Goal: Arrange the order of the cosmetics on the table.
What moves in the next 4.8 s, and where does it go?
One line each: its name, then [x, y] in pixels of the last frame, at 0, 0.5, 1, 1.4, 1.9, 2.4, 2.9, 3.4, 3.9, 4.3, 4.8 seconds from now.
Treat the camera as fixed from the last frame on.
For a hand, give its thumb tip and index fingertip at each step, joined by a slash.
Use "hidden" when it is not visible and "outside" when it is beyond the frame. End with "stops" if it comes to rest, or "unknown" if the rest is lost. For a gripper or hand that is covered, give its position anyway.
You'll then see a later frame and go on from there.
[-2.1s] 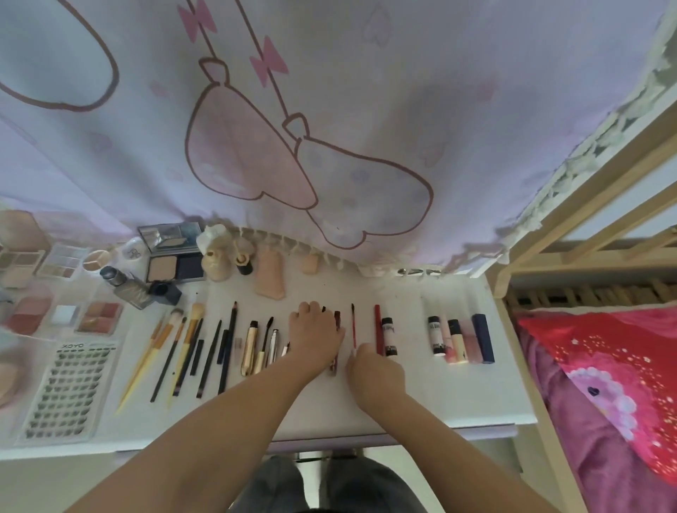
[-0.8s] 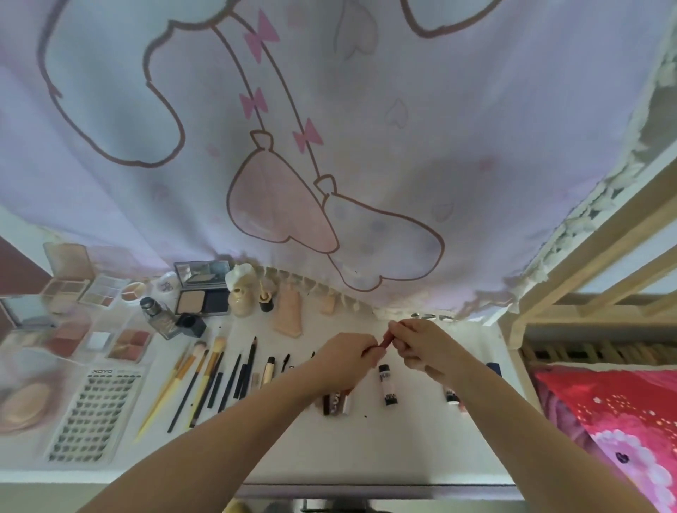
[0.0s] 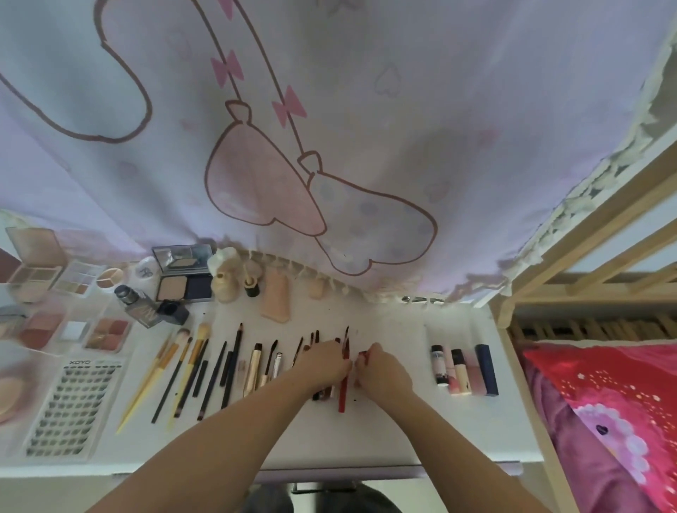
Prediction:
red lip liner pen: [344, 379] [352, 395] [353, 390] [353, 386] stops
short red pen cap: [364, 356] [366, 358] [367, 371] stops
pale pink lip gloss tube with black ends: hidden hidden [386, 350] [395, 340] [400, 333] [367, 318] [380, 327] [368, 326] stops
left hand: [348, 359]/[337, 373] [342, 356]/[344, 364] [365, 354]/[359, 350] [380, 339]/[372, 320] [394, 330]/[379, 336] [367, 306]/[367, 303] [380, 320]/[370, 335] [375, 317]/[367, 324] [375, 318]/[370, 318] [369, 323]/[363, 324] [371, 324]/[367, 322]
right hand: [363, 353]/[369, 360] [372, 355]/[375, 358] [386, 355]/[394, 343] [394, 346]/[399, 347] [398, 313]/[416, 330] [376, 315]/[371, 316] [369, 299]/[388, 320] [378, 306]/[377, 316] [380, 300]/[381, 331] [375, 314]/[377, 332] [376, 306]/[376, 331]

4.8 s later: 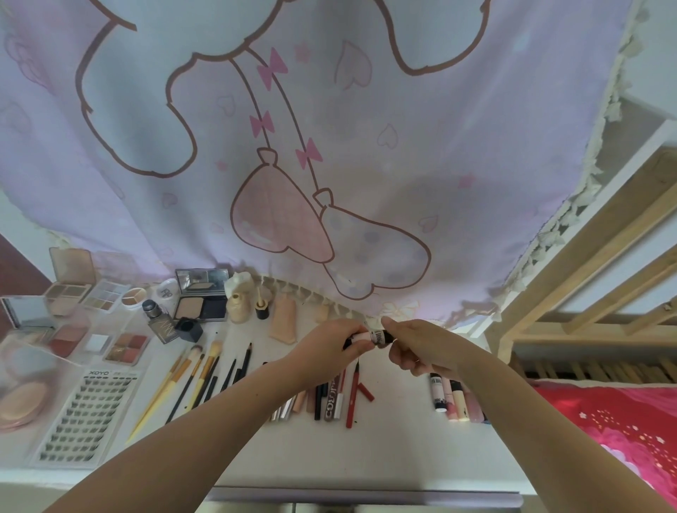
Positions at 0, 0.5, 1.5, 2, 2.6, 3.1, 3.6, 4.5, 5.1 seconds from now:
pale pink lip gloss tube with black ends: [364, 338] [362, 340] [368, 353] [375, 350] stops
black lip gloss cap with wand: hidden hidden [417, 377] [393, 353] stops
pale pink lip gloss tube with black ends: [438, 392] [438, 392] [438, 392] [438, 392] [438, 392] [424, 377] [393, 358] [350, 375] [374, 386]
left hand: [371, 339]/[368, 339] [370, 340]/[366, 341] [373, 354]/[367, 353] [380, 347]/[374, 343] [433, 389]/[426, 387] [418, 378]/[408, 374] [391, 354]/[386, 363] [353, 374]/[350, 379] [378, 388]/[372, 387]
right hand: [375, 322]/[376, 346] [376, 326]/[378, 337] [414, 382]/[408, 379] [392, 356]/[391, 352] [442, 367]/[436, 369] [421, 357]/[429, 375] [395, 349]/[403, 358] [362, 361]/[360, 374] [414, 382]/[411, 385]

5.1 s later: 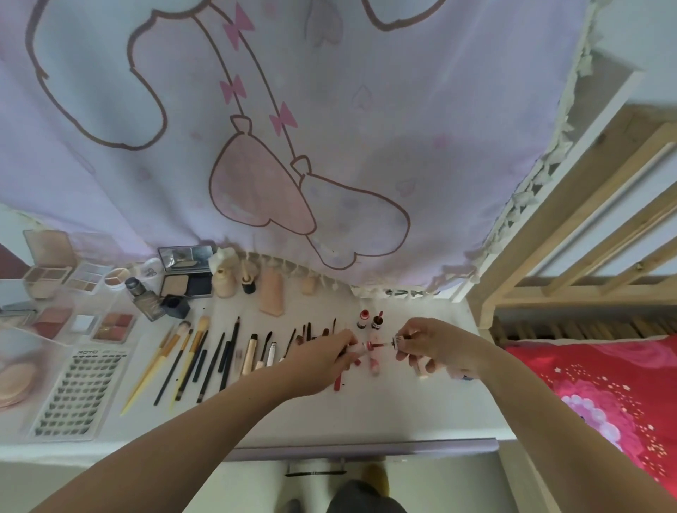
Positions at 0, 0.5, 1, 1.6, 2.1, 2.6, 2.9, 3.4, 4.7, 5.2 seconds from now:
pale pink lip gloss tube with black ends: [359, 348] [387, 340] [397, 329] [407, 318] stops
black lip gloss cap with wand: [398, 343] [433, 325] [423, 317] [417, 317] stops
slim pink lipstick: [373, 364] hidden hidden hidden hidden [376, 350] [385, 335] [389, 323] [353, 335] [352, 335]
left hand: [363, 349]/[357, 350] [394, 338]/[390, 335] [402, 312]/[405, 304] [398, 313]/[405, 298] [356, 348]/[348, 337] [371, 347]/[361, 347] [379, 337]/[376, 350] [379, 322]/[378, 330] [354, 336]/[353, 329] [355, 337]/[351, 325]
right hand: [397, 343]/[394, 346] [426, 333]/[422, 328] [422, 322]/[417, 319] [432, 326]/[424, 312] [371, 335]/[364, 340] [374, 332]/[381, 346] [389, 322]/[389, 330] [390, 307]/[393, 334] [372, 335]/[370, 334] [370, 339]/[368, 336]

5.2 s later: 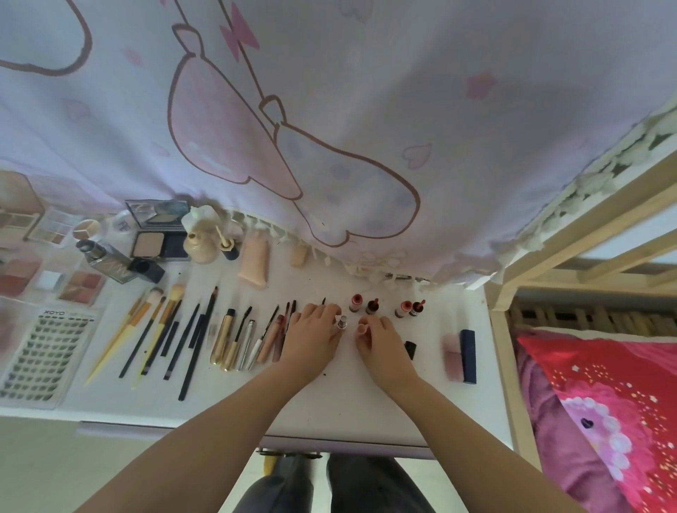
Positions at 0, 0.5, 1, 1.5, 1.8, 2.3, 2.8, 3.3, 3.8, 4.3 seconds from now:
cream lip tint tube with black cap: [408, 352] [402, 375] [396, 366] [398, 357] [395, 360] [388, 375] [390, 368] [394, 333] stops
black square cap with wand: hidden hidden hidden hidden hidden hidden [439, 354] [412, 328] stops
frosted mauve lip gloss tube: [452, 358] [452, 358] [452, 358] [452, 358] [452, 358] [452, 358] [452, 358] [452, 358] [452, 358] [435, 350]
left hand: [343, 323]/[341, 308] [391, 369]/[381, 362] [392, 359]/[387, 374] [394, 342]/[394, 358] [393, 347]/[389, 365] [389, 362]/[386, 380] [395, 370]/[391, 371] [392, 333]/[390, 332] [396, 368]/[390, 360] [437, 359]/[423, 352]
right hand: [360, 327]/[360, 322] [395, 345]/[406, 344] [398, 333]/[404, 349] [403, 328]/[406, 351] [401, 331]/[401, 360] [399, 344]/[396, 364] [437, 359]/[427, 346] [408, 333]/[410, 323] [468, 321]/[456, 316] [427, 328]/[441, 339]

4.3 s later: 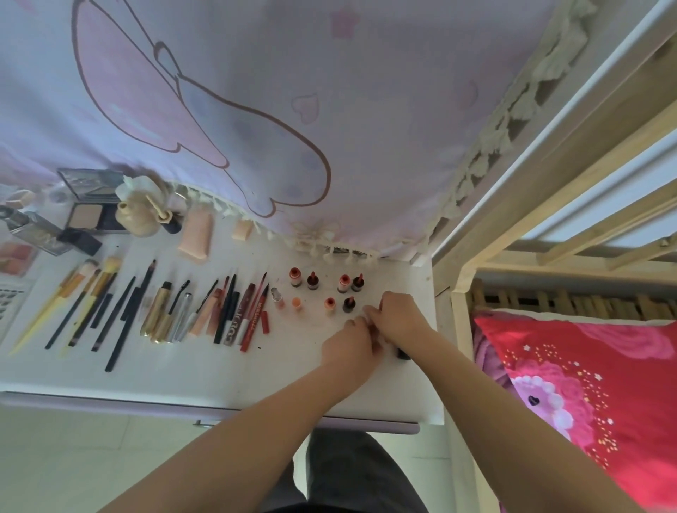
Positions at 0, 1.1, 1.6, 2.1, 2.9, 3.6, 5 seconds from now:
frosted mauve lip gloss tube: [376, 326] [315, 339] [289, 373] [272, 369] [264, 350] [279, 331] [272, 333]
navy blue lipstick: [403, 353] [403, 353] [403, 353] [403, 353] [403, 353] [403, 353] [391, 329]
left hand: [375, 334]/[364, 328] [304, 350]/[300, 368] [287, 361]/[275, 396] [280, 354]/[265, 390] [276, 332]/[261, 367] [282, 338]/[285, 330] [393, 333]/[383, 331]
right hand: [367, 303]/[380, 315] [300, 337]/[306, 355] [288, 370]/[301, 371] [279, 348]/[282, 372] [279, 331]/[290, 352] [302, 332]/[304, 332] [393, 305]/[398, 320]

